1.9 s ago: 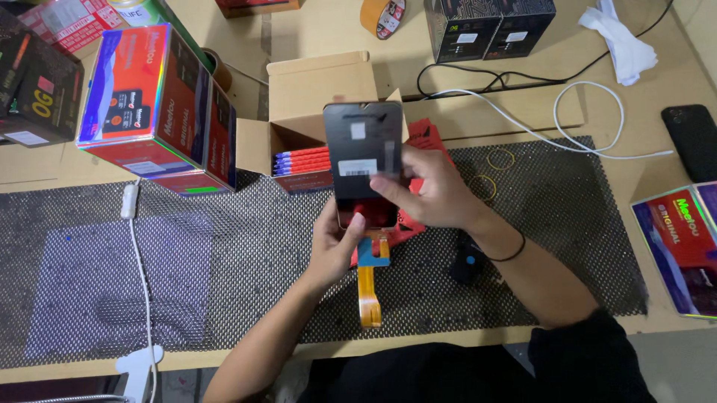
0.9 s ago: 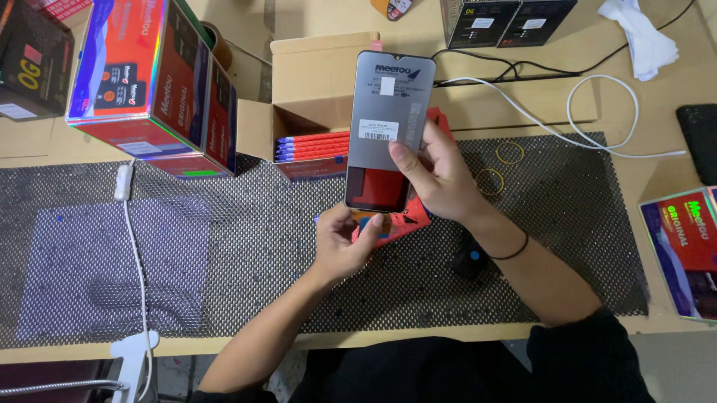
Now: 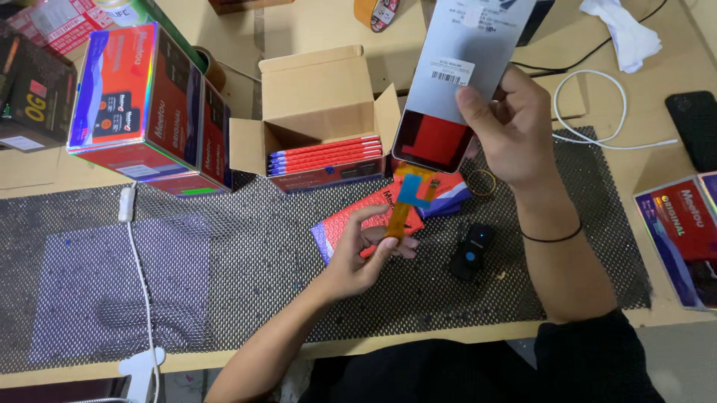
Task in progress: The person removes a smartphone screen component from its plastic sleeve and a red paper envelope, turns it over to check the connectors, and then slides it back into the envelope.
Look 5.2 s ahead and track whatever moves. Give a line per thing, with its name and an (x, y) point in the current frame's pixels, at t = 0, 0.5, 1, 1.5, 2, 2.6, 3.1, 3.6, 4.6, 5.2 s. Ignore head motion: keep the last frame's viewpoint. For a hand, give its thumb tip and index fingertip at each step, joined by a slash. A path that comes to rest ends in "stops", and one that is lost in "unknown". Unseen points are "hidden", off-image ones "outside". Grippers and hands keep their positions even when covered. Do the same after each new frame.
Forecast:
phone screen with orange flex cable: (462, 69) (431, 88) (429, 89) (348, 190) (358, 193) (374, 200) stops
small black barcode scanner: (473, 251) (473, 251) (473, 251) (473, 251) (473, 251) (473, 249) (474, 247) (480, 232) (505, 212) (597, 281)
left hand: (392, 243)/(391, 213) (414, 279)/(419, 262) (412, 280)/(413, 260) (344, 205)/(346, 191) (355, 206)/(354, 196) (368, 212)/(368, 201) (382, 212)/(370, 197) (387, 214)/(374, 199) (384, 214)/(372, 198) (378, 214)/(368, 197)
right hand: (460, 90)/(456, 83) (438, 98)/(434, 92) (435, 104)/(430, 94) (353, 204)/(364, 192) (371, 212)/(394, 199) (455, 248)/(439, 207) (485, 244)/(469, 223) (477, 254)/(470, 221) (494, 232)/(512, 190) (580, 285)/(607, 253)

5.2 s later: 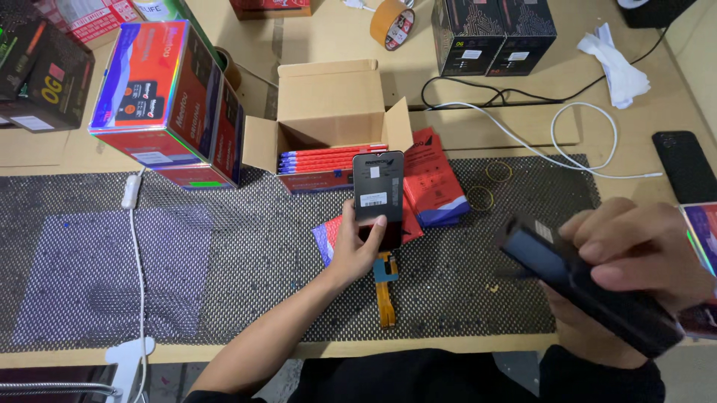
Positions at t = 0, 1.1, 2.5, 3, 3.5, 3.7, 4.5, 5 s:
phone screen with orange flex cable: (379, 199) (378, 199) (379, 200) (383, 213) (460, 154) (480, 115) (423, 139) (393, 167)
red and blue paper envelope: (336, 233) (336, 233) (336, 233) (336, 233) (377, 224) (382, 225) (359, 202) (361, 202)
small black barcode scanner: (588, 285) (493, 304) (443, 277) (439, 267) stops
left hand: (382, 218)/(373, 201) (382, 216)/(373, 200) (387, 218)/(377, 203) (383, 231)/(374, 215) (366, 210)/(382, 203) (406, 244)/(378, 190) (389, 218)/(346, 173) (388, 221)/(350, 175)
right hand: (572, 290)/(599, 260) (476, 323)/(494, 310) (442, 284)/(426, 265) (423, 233)/(425, 176) (489, 122)/(485, 97) (524, 100)/(526, 79) (471, 123)/(477, 98) (408, 181)/(412, 147)

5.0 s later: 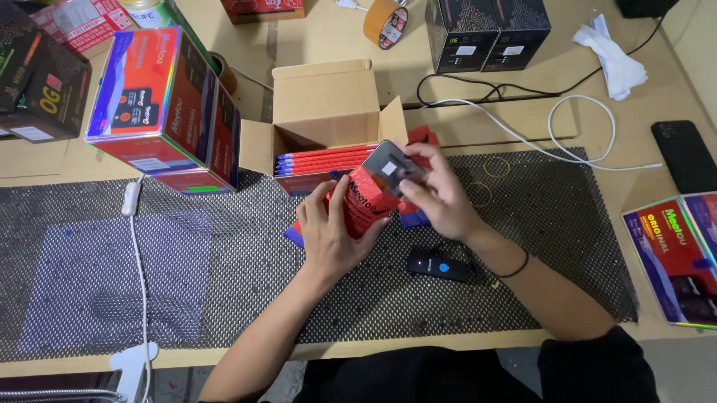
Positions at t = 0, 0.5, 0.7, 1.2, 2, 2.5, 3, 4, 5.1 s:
red and blue paper envelope: (356, 204) (369, 196) (377, 179) (376, 181) (297, 146) (318, 144) hidden hidden hidden
red and blue paper envelope: (423, 151) (423, 151) (423, 151) (423, 151) (423, 151) (423, 151) (426, 175) (415, 234) (405, 236)
left hand: (384, 222)/(344, 177) (385, 221)/(347, 178) (351, 203)/(313, 174) (334, 201)/(326, 194) (325, 191)/(302, 182) (347, 199)/(341, 198) (389, 234)/(384, 226) (417, 297)/(387, 196) (399, 256)/(401, 205)
right hand: (402, 181)/(405, 147) (390, 195)/(389, 166) (420, 166)/(423, 132) (412, 172)/(415, 144) (341, 139)/(326, 131) (378, 165)/(370, 161) (444, 194)/(454, 171) (385, 277)/(381, 261) (440, 235)/(433, 225)

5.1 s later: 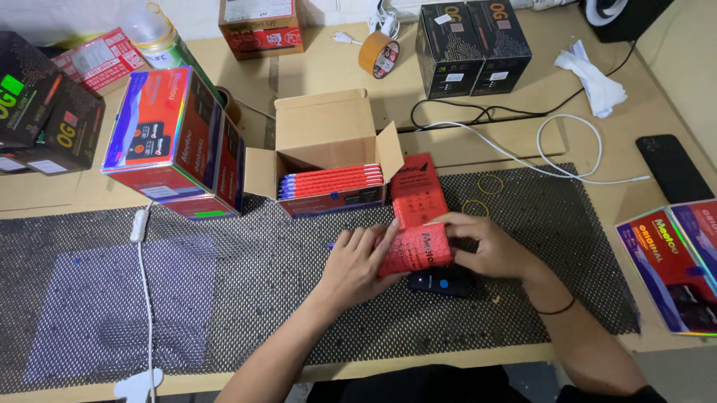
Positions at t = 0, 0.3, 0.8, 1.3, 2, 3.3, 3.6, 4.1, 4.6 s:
red and blue paper envelope: (403, 251) (395, 234) (386, 229) stops
phone screen with orange flex cable: hidden (462, 201) (466, 207) (429, 239) (427, 237) (359, 187) (358, 186) (353, 180) (353, 179)
clear printed protective film: hidden (465, 198) (466, 207) (429, 239) (429, 235) (421, 244) (421, 243) (390, 248) (343, 268)
left hand: (400, 273)/(400, 224) (401, 265)/(385, 211) (408, 268)/(389, 216) (415, 278)/(414, 265) (415, 277)/(414, 254) (378, 239)/(358, 208) (375, 242)/(354, 208) (371, 236)/(355, 206) (357, 239)/(343, 197)
right hand: (438, 252)/(431, 242) (500, 187)/(487, 187) (520, 179)/(508, 178) (470, 203)/(464, 197) (461, 204)/(470, 205) (485, 233)/(486, 229) (485, 228)/(486, 226) (437, 276)/(439, 266) (320, 352)/(306, 329)

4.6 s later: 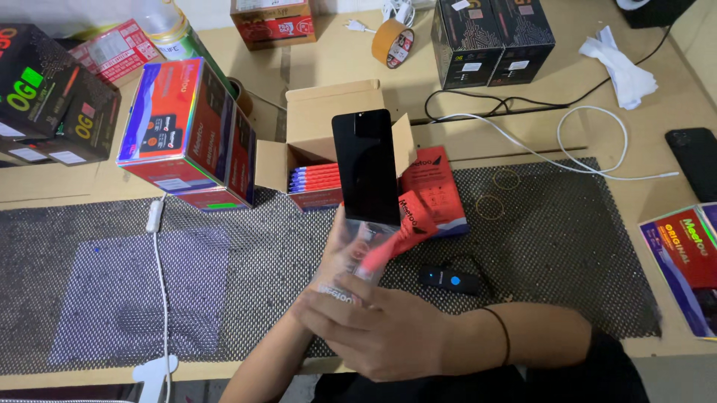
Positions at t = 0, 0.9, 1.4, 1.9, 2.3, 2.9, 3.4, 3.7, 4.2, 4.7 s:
phone screen with orange flex cable: (366, 171) (398, 190) (393, 186) (372, 173) (382, 177) (392, 184) (428, 222) (413, 218) (390, 187) (384, 157)
clear printed protective film: (356, 263) (385, 241) (393, 186) (372, 173) (382, 177) (392, 184) (428, 222) hidden hidden hidden
left hand: (371, 234)/(357, 189) (383, 230)/(384, 229) (381, 232)/(382, 202) (373, 223)/(363, 188) (378, 226)/(369, 189) (382, 235)/(380, 201) (393, 264)/(412, 233) (377, 247)/(410, 222) (376, 224)/(383, 216) (388, 235)/(390, 224)
right hand: (332, 348)/(318, 324) (401, 262)/(401, 257) (465, 135)/(473, 134) (418, 223)/(383, 227) (433, 186)/(382, 178) (459, 144)/(427, 108) (443, 174)/(439, 169) (445, 199)/(460, 184) (393, 176)/(390, 161) (378, 161)/(370, 151)

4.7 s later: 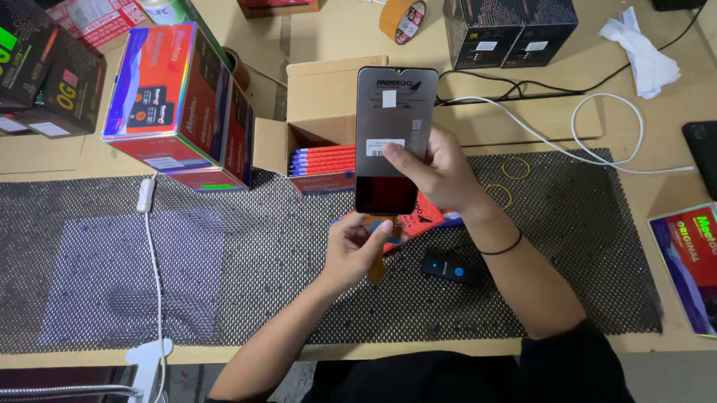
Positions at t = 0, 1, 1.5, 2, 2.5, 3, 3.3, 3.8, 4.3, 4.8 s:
phone screen with orange flex cable: (392, 141) (382, 143) (385, 142) (474, 90) (467, 88) (460, 88) (459, 89) (459, 88) (459, 87) (456, 114)
left hand: (393, 224)/(394, 212) (382, 215)/(383, 225) (395, 220)/(391, 222) (405, 249)/(403, 215) (418, 286)/(428, 266) (411, 274)/(427, 261) (414, 276)/(427, 261) (414, 277)/(427, 263) (415, 275)/(426, 261) (429, 297)/(437, 282)
right hand: (386, 145)/(378, 135) (379, 150)/(369, 132) (383, 147)/(374, 132) (464, 94)/(464, 93) (461, 88)/(457, 72) (455, 87)/(452, 80) (455, 87)/(454, 79) (457, 86)/(459, 80) (459, 85)/(460, 80) (450, 115)/(466, 132)

